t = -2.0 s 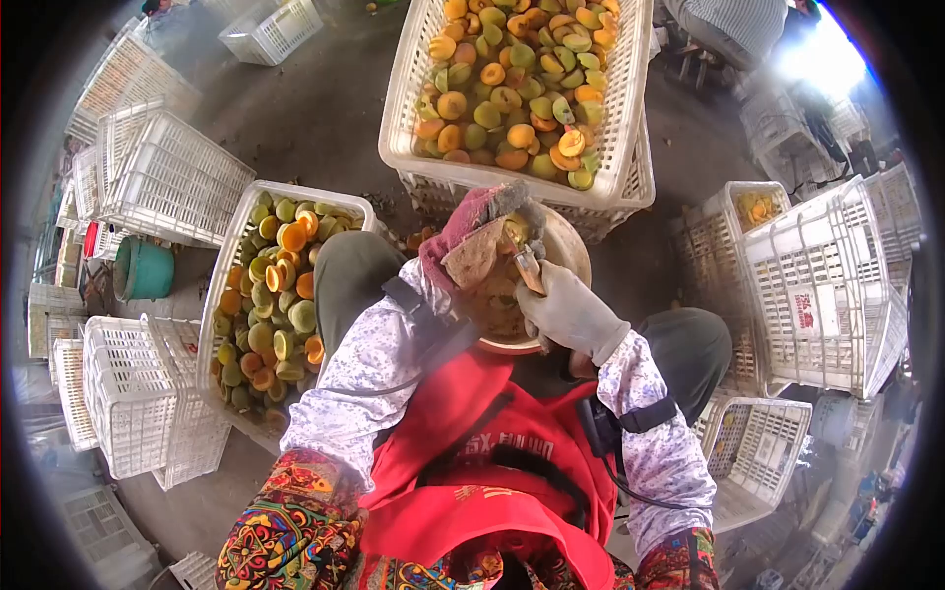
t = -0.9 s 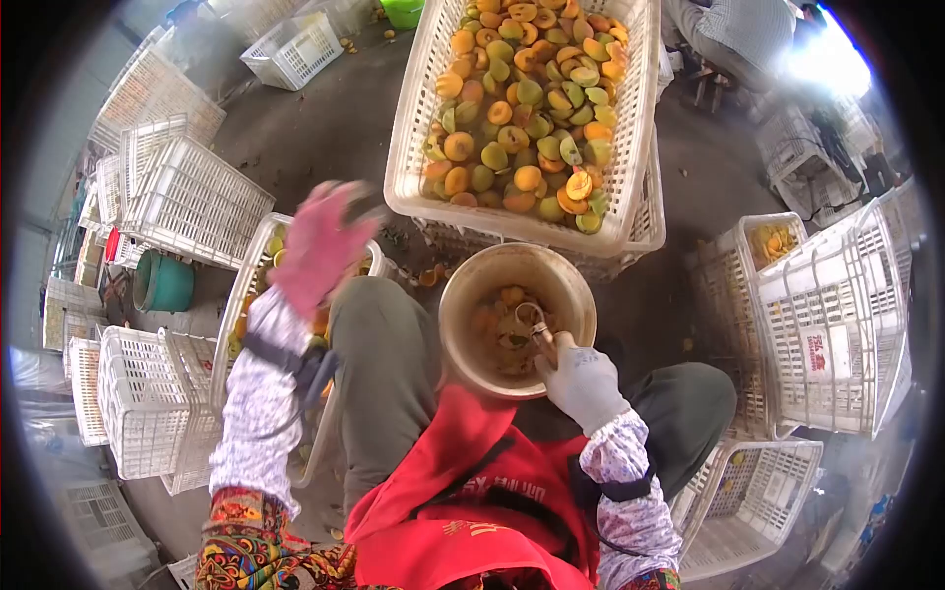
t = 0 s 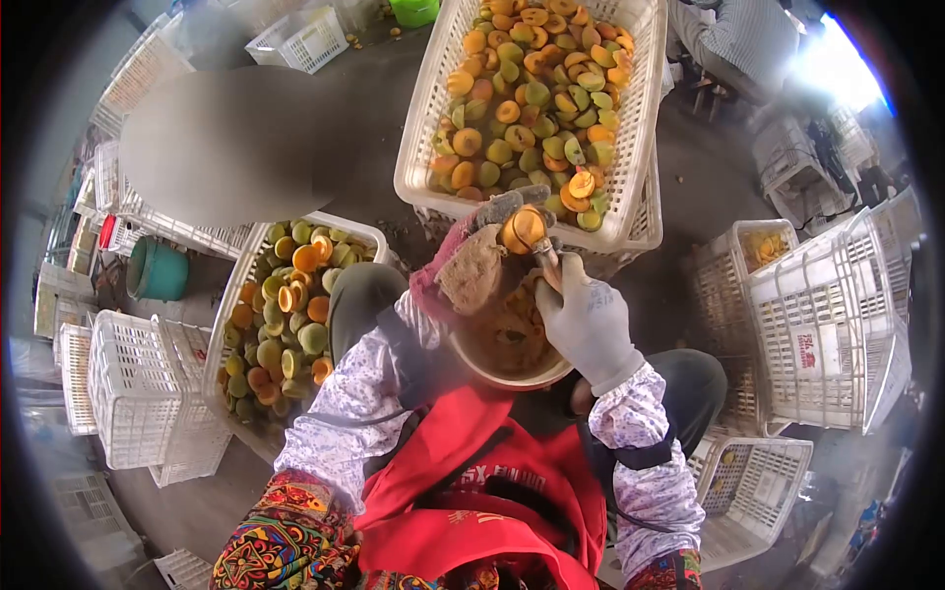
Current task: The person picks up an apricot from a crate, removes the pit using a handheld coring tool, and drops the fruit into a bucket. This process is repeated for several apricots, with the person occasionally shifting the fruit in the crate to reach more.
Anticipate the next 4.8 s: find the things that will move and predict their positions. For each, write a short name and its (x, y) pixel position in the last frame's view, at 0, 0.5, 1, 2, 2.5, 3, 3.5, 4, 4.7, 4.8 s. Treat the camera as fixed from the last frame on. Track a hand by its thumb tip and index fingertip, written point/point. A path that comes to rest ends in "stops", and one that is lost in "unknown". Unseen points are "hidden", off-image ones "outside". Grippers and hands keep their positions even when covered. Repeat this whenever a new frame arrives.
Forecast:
wood-handled loop coring tool: (545, 257) (527, 298) (532, 324) (555, 305) (519, 263) (511, 287) (511, 311) (498, 321) (521, 317) (523, 327)
apricot half: (521, 230) (518, 258) (493, 240) hidden hidden hidden hidden hidden hidden hidden
apricot half: hidden hidden hidden hidden (483, 232) (487, 265) (483, 278) (492, 281) (493, 256) (447, 234)
left hand: (535, 255)/(541, 211) (433, 247)/(521, 223) (481, 197)/(504, 215) (472, 158)/(484, 138) (485, 233)/(498, 196) (477, 258)/(496, 230) (482, 263)/(503, 251) (481, 260)/(501, 242) (468, 210)/(493, 225) (397, 216)/(431, 232)
right hand: (545, 283)/(560, 261) (518, 327)/(524, 315) (526, 356)/(527, 365) (553, 332)/(563, 315) (521, 292)/(535, 267) (507, 316)/(523, 295) (506, 337)/(516, 326) (486, 353)/(493, 350) (508, 352)/(518, 360) (522, 353)/(534, 347)

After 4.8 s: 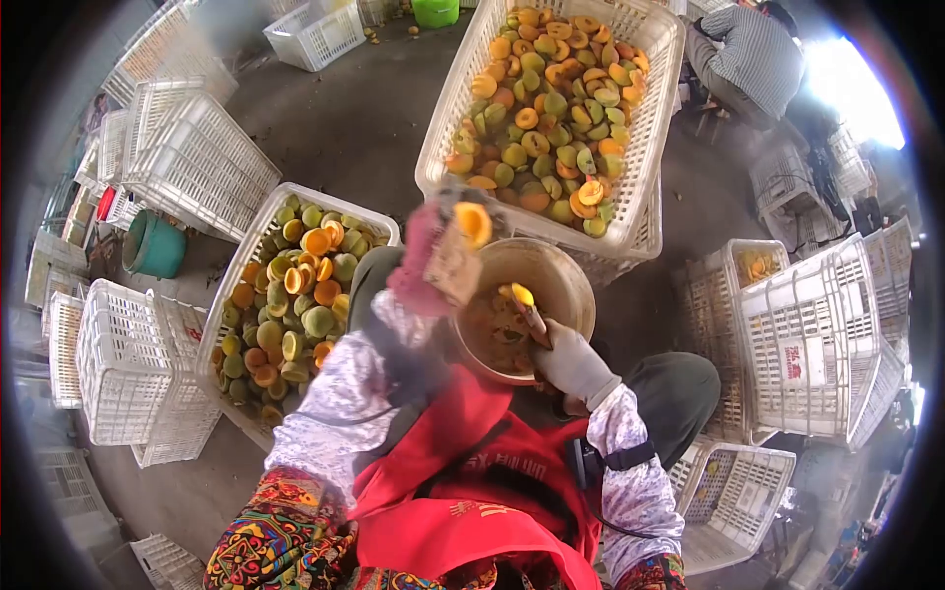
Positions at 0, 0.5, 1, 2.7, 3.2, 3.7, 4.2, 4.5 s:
wood-handled loop coring tool: (532, 320) (539, 326) (557, 309) (550, 315) (567, 361) (681, 409) (613, 219) (562, 211)
apricot half: hidden hidden hidden (498, 309) (511, 319) (439, 419) (510, 155) (531, 182)
left hand: (424, 203)/(456, 221) (415, 178)/(407, 144) (463, 164)/(465, 150) (498, 319)/(508, 285) (504, 311)/(522, 297) (443, 416)/(462, 413) (479, 159)/(501, 150) (495, 185)/(519, 177)
right hand: (530, 345)/(540, 341) (533, 337)/(551, 330) (555, 327)/(571, 320) (551, 337)/(562, 308) (581, 386)/(581, 353) (693, 440)/(692, 409) (612, 255)/(618, 236) (566, 245)/(579, 226)

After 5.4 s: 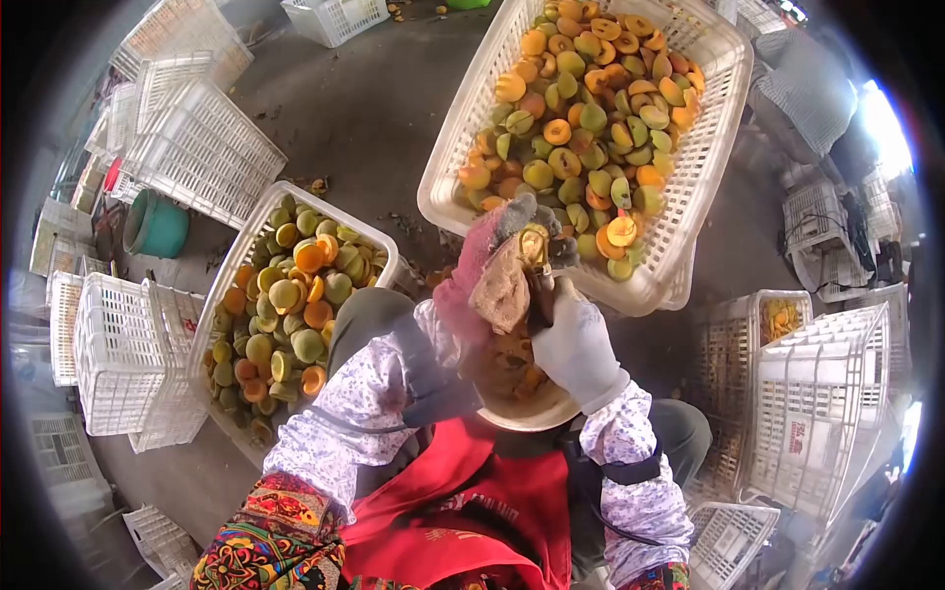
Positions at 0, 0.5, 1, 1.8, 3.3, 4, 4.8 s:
wood-handled loop coring tool: (542, 277) (552, 295) (568, 324) (543, 377) (543, 384) (528, 369) (586, 308)
apricot half: (532, 245) (546, 262) (579, 278) hidden hidden hidden hidden
left hand: (515, 207)/(543, 214) (537, 223)/(564, 241) (580, 253)/(588, 250) (329, 275)/(318, 243) (284, 427)/(263, 400) (324, 307)/(309, 278) (325, 227)/(301, 199)
right hand: (534, 318)/(549, 291) (540, 329)/(546, 338) (552, 360)/(551, 359) (546, 400)/(563, 382) (544, 406)/(559, 391) (535, 387)/(541, 365) (580, 325)/(592, 304)

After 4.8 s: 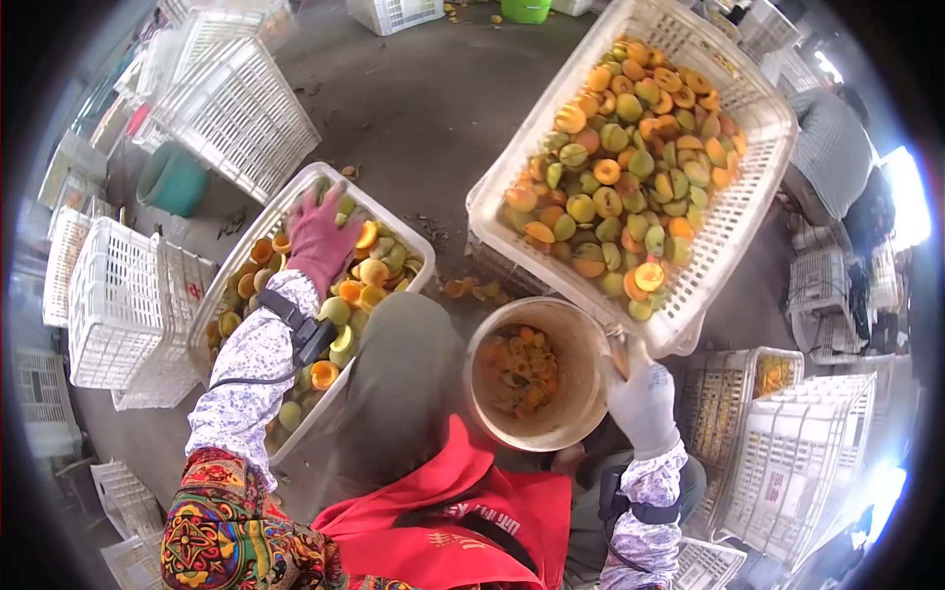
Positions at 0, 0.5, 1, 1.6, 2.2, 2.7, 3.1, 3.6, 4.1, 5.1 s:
wood-handled loop coring tool: (616, 345) (666, 352) (658, 328) (596, 347) (566, 372) (680, 335) (640, 325) (628, 330) (617, 325) (606, 335)
apricot half: hidden hidden hidden hidden hidden (638, 284) (624, 296) (613, 283) (603, 287) (610, 304)
left hand: (368, 220)/(347, 186) (596, 215)/(574, 200) (582, 205)/(580, 195) (644, 262)/(655, 237) (650, 284)/(662, 258) (630, 269)/(654, 252) (605, 313)/(617, 275) (582, 317)/(594, 281) (591, 317)/(608, 276) (614, 287)/(627, 274)
right hand: (608, 360)/(621, 342) (658, 369)/(671, 353) (628, 362)/(641, 342) (558, 382)/(600, 323) (523, 415)/(548, 357) (643, 358)/(664, 332) (629, 343)/(647, 326) (619, 352)/(635, 341) (610, 344)/(624, 348) (593, 362)/(594, 354)

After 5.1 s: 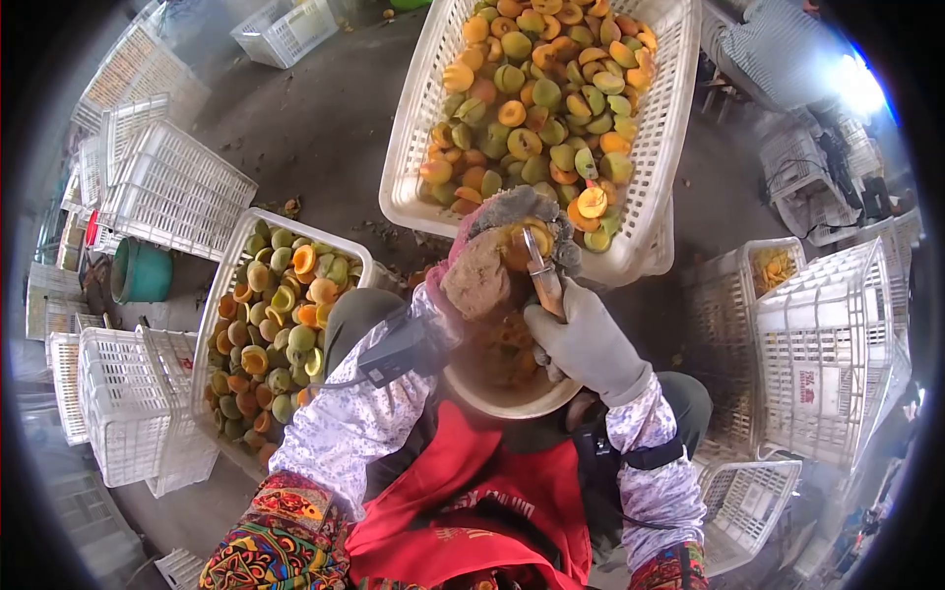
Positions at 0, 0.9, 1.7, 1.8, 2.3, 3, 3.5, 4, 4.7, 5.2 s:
wood-handled loop coring tool: (543, 277) (553, 295) (550, 339) (542, 361) (598, 309) (632, 290) (661, 277) (682, 278) (597, 291) (583, 290)
apricot half: (530, 243) (557, 262) (493, 237) (389, 256) hidden hidden hidden hidden hidden hidden
apricot half: hidden hidden hidden hidden hidden hidden hidden (566, 218) (569, 260) (562, 255)
left hand: (525, 224)/(540, 205) (567, 266)/(578, 234) (469, 213)/(477, 193) (387, 220)/(401, 212) (482, 173)/(480, 157) (523, 144)/(520, 137) (536, 173)/(541, 177) (567, 213)/(573, 206) (561, 270)/(567, 225) (534, 247)/(553, 220)
right hand: (537, 310)/(538, 301) (542, 331)/(542, 332) (554, 360)/(559, 351) (555, 381)/(565, 363) (599, 343)/(614, 327) (627, 314)/(642, 295) (648, 300)/(658, 286) (664, 304)/(672, 286) (591, 320)/(608, 298) (580, 314)/(596, 303)

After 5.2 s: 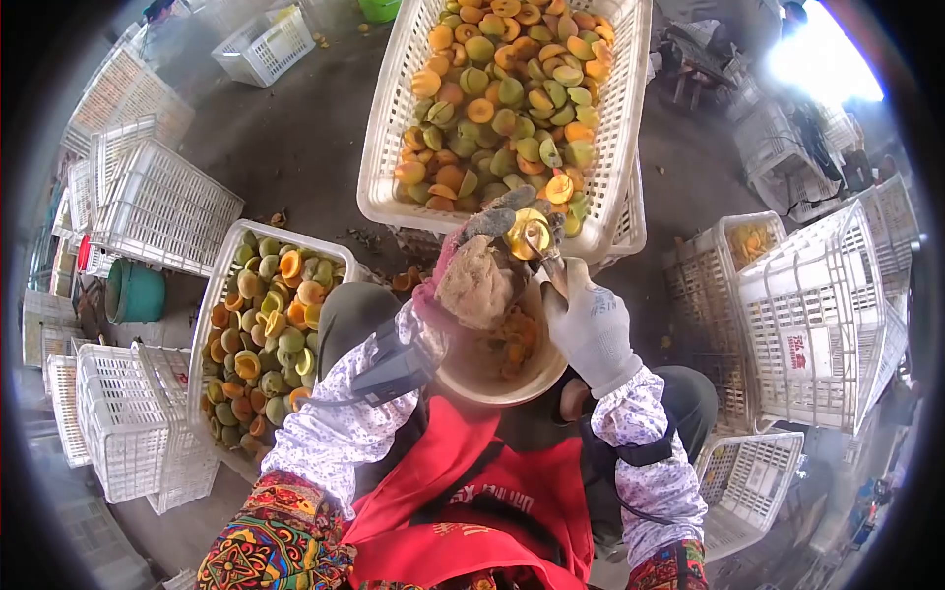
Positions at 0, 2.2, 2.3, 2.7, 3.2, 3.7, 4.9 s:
wood-handled loop coring tool: (551, 265) (519, 359) (516, 365) (535, 313) (569, 272) (545, 261) (532, 287)
apricot half: (527, 233) (353, 244) hidden hidden hidden hidden hidden
apricot half: hidden hidden hidden hidden (473, 181) (524, 233) (509, 266)
left hand: (499, 228)/(516, 202) (359, 226)/(353, 205) (307, 269)/(308, 256) (414, 179)/(415, 167) (466, 190)/(472, 161) (542, 257)/(538, 211) (491, 241)/(514, 223)
right hand: (550, 289)/(565, 277) (527, 374)/(543, 363) (529, 381)/(543, 368) (544, 340)/(557, 317) (565, 295)/(580, 285) (540, 289)/(558, 286) (543, 318)/(549, 280)

